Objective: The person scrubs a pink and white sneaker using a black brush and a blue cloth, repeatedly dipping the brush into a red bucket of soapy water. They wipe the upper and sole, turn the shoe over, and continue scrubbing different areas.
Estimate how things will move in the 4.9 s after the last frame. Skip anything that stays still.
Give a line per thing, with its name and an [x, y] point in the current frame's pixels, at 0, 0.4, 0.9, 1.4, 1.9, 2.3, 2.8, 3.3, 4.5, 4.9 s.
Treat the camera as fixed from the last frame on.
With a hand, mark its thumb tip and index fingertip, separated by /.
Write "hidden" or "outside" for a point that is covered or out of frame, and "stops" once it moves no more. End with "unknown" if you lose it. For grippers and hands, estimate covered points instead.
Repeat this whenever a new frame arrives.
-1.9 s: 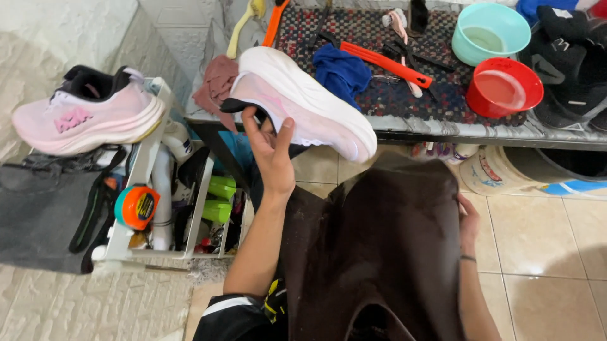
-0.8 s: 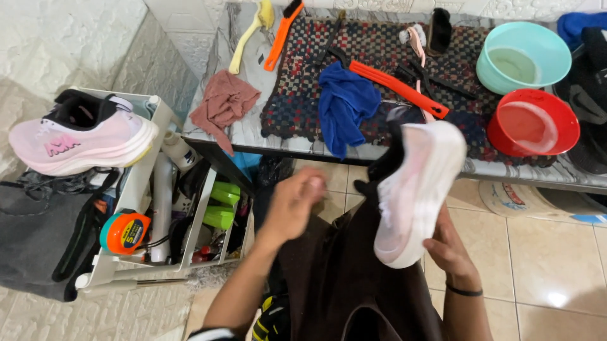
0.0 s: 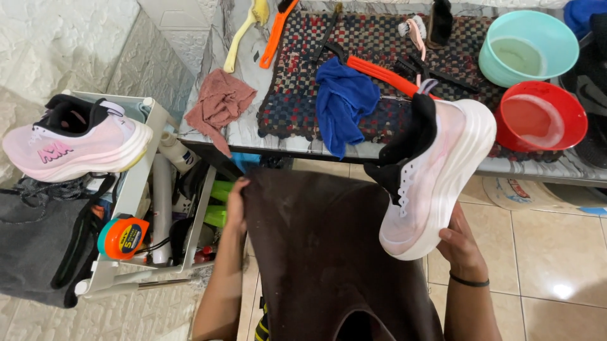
pink and white sneaker: [436, 176] [369, 163] [286, 167] [295, 147] [297, 145] [280, 146] [300, 162] [280, 171] [339, 182] [336, 202]
blue cloth: [343, 102] [343, 102] [339, 98] [336, 137] [345, 139] [366, 156] [365, 174] [337, 192] [308, 114] [308, 114]
thin black brush: [424, 74] [424, 74] [424, 74] [424, 74] [424, 74] [424, 74] [424, 74] [424, 74] [436, 85] [449, 60]
left hand: [251, 179]/[249, 176] [262, 188]/[252, 162] [276, 172]/[271, 156] [289, 153]/[278, 123] [295, 162]/[295, 147] [276, 159]/[275, 137] [293, 166]/[294, 147] [259, 162]/[265, 146] [338, 176]/[308, 190] [332, 189]/[293, 200]
right hand: [441, 230]/[438, 181] [391, 218]/[391, 158] [339, 119]/[354, 96] [330, 146]/[343, 129] [338, 157]/[350, 133] [362, 171]/[364, 143] [375, 169]/[376, 149] [337, 199]/[327, 179] [444, 88]/[442, 84] [441, 64]/[445, 66]

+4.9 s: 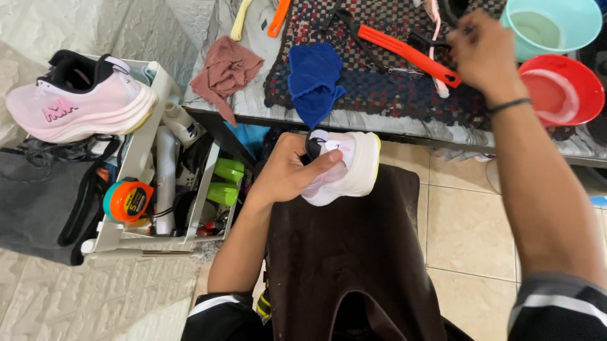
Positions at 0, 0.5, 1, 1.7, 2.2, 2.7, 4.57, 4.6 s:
pink and white sneaker: [341, 167] [335, 167] [341, 183] [356, 205] stops
thin black brush: [463, 30] [570, 81] [525, 120] [386, 160] [376, 152] [385, 122] [546, 105] [527, 108]
left hand: [338, 152]/[298, 164] [330, 142]/[294, 163] [326, 138]/[309, 167] [345, 141]/[344, 156] [345, 138]/[341, 151] [340, 136]/[340, 149] [326, 124]/[340, 147] [326, 124]/[343, 148]
right hand: [454, 36]/[458, 37] [606, 88]/[601, 82] [539, 126]/[533, 118] [384, 123]/[408, 141] [374, 123]/[395, 140] [384, 115]/[398, 132] [520, 99]/[532, 99] [505, 99]/[520, 104]

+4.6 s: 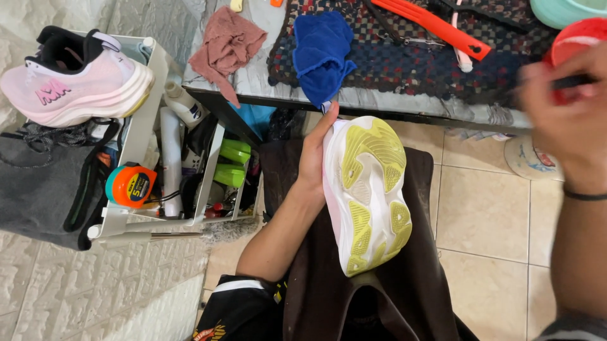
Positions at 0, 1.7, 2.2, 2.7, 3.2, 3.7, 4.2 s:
pink and white sneaker: [366, 192] [324, 175] [337, 178] [365, 184] [368, 198] [370, 203] [366, 206]
thin black brush: [564, 83] [392, 72] stops
black brush with wide head: [486, 15] hidden outside [580, 89] [444, 149] [442, 131] [431, 129]
left hand: [336, 105]/[354, 132] [287, 107]/[307, 122] [295, 106]/[327, 121] [339, 102]/[365, 122] [349, 112]/[379, 130] [353, 116]/[384, 136] [349, 113]/[384, 133]

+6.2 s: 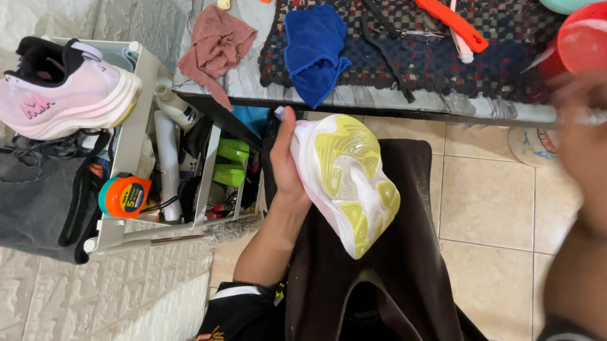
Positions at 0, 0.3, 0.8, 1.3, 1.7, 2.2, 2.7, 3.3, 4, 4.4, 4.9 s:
pink and white sneaker: [345, 180] [344, 172] [349, 187] [345, 178] [347, 181] [349, 183] [351, 185] [349, 183] [354, 188] [349, 188] [357, 203]
black brush with wide head: [564, 81] [424, 162] [409, 169] [422, 153] [384, 168] [381, 168] [387, 167] [401, 149] [423, 149] [390, 168] [386, 117]
left hand: [287, 112]/[328, 127] [272, 122]/[325, 124] [277, 118]/[324, 133] [278, 113]/[325, 122] [284, 111]/[340, 116] [286, 110]/[340, 115] [287, 109]/[341, 116] [286, 109]/[345, 116] [291, 110]/[331, 128] [285, 113]/[339, 122] [310, 113]/[359, 128]
right hand: [533, 118]/[533, 112] [412, 166]/[407, 164] [402, 164]/[403, 165] [407, 155]/[408, 152] [373, 170]/[368, 171] [366, 177]/[361, 175] [373, 173]/[367, 171] [375, 159]/[371, 155] [389, 126]/[412, 158] [364, 139]/[384, 170] [361, 110]/[383, 136]

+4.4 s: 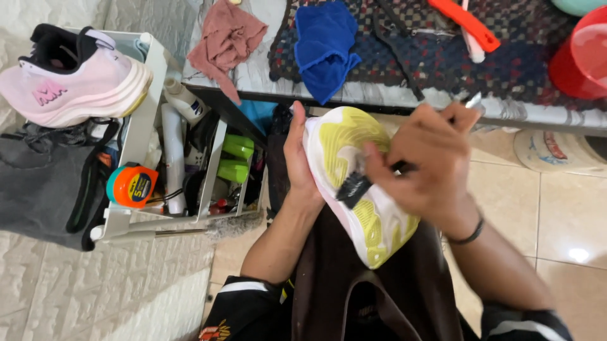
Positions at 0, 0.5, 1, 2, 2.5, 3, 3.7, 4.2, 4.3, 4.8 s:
pink and white sneaker: [358, 184] [367, 199] [366, 199] [363, 189] [358, 184] [377, 173] [375, 176] [363, 178] [366, 172] [363, 170]
black brush with wide head: [403, 163] [402, 111] [400, 108] [581, 8] outside outside [491, 177] [458, 148] [435, 153] [470, 143]
left hand: [297, 107]/[351, 117] [323, 107]/[371, 123] [328, 109]/[371, 128] [321, 115]/[356, 137] [313, 114]/[353, 134] [328, 98]/[377, 118] [324, 112]/[363, 135] [318, 119]/[348, 134] [320, 120]/[345, 136] [318, 123]/[344, 139]
right hand: [377, 133]/[396, 166] [377, 103]/[398, 130] [353, 117]/[406, 126] outside/[551, 33] outside outside [476, 168]/[478, 171] [441, 142]/[444, 150] [429, 148]/[430, 154] [444, 140]/[449, 143]

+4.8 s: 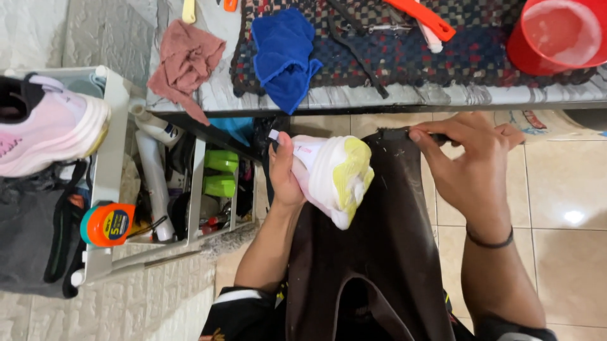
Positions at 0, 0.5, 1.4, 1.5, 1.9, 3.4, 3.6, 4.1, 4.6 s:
pink and white sneaker: [334, 176] [339, 174] [343, 174] [340, 177] [342, 174] [340, 176] [341, 168] [335, 160] [332, 167]
black brush with wide head: [434, 137] [424, 149] [401, 154] [417, 148] [403, 152] hidden [445, 155] [388, 164] [401, 166]
left hand: [283, 135]/[311, 148] [294, 133]/[323, 145] [291, 130]/[319, 145] [285, 132]/[320, 146] [291, 130]/[325, 144] [272, 117]/[326, 126] [266, 122]/[323, 122] [253, 135]/[304, 128] [259, 123]/[303, 117]
right hand: [409, 137]/[414, 140] [394, 151]/[400, 153] [382, 150]/[384, 153] [393, 150]/[395, 149] [385, 149]/[387, 150] unknown

